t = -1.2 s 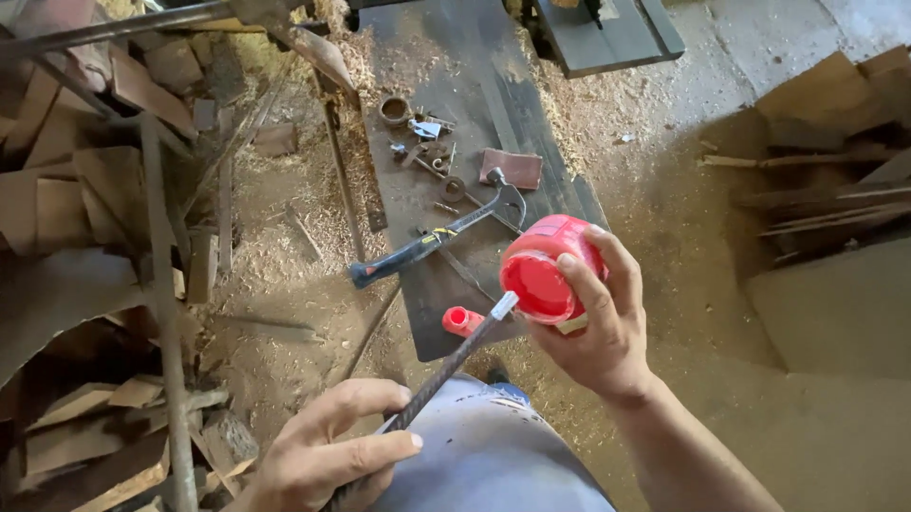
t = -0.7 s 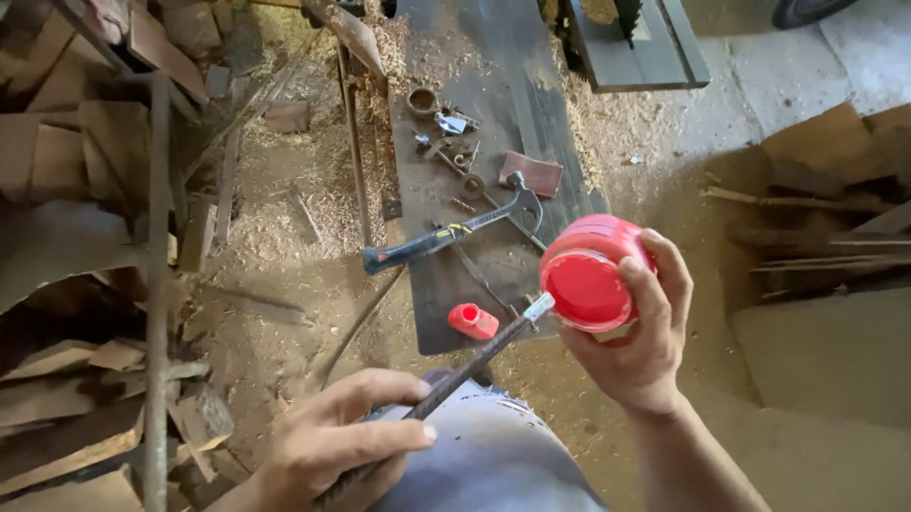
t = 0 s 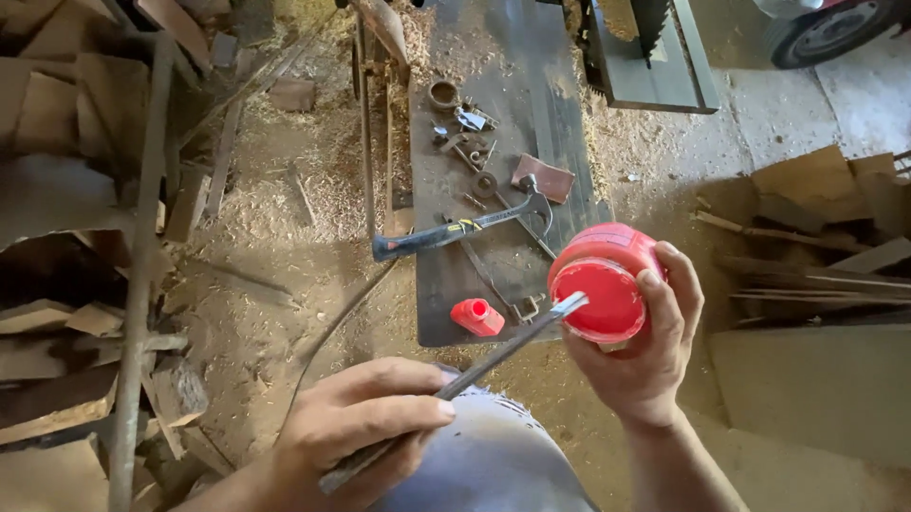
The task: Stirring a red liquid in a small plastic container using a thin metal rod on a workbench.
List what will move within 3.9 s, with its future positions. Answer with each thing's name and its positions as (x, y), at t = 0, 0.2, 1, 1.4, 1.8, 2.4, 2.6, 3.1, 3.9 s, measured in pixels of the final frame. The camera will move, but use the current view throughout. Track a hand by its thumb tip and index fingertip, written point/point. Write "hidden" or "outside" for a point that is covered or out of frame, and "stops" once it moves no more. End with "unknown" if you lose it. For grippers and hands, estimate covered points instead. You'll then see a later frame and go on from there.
red plastic jar: (605, 286) (596, 287) (609, 276) (587, 276) (650, 269) (686, 288) (690, 302) (701, 318) (672, 295)
thin metal stirring rod: (455, 388) (456, 377) (454, 375) (471, 362) (407, 339) (432, 286) (436, 274) (454, 280) (465, 269)
left hand: (429, 428)/(448, 413) (429, 415)/(453, 398) (416, 410)/(435, 411) (440, 397)/(461, 384) (362, 371)/(380, 352) (341, 311)/(385, 305) (379, 283)/(413, 281) (408, 280)/(430, 281) (420, 267)/(418, 268)
right hand: (566, 308)/(648, 276) (554, 311)/(637, 278) (567, 304)/(647, 263) (546, 302)/(622, 262) (603, 295)/(697, 254) (633, 311)/(736, 278) (637, 328)/(740, 292) (644, 345)/(747, 311) (627, 323)/(711, 291)

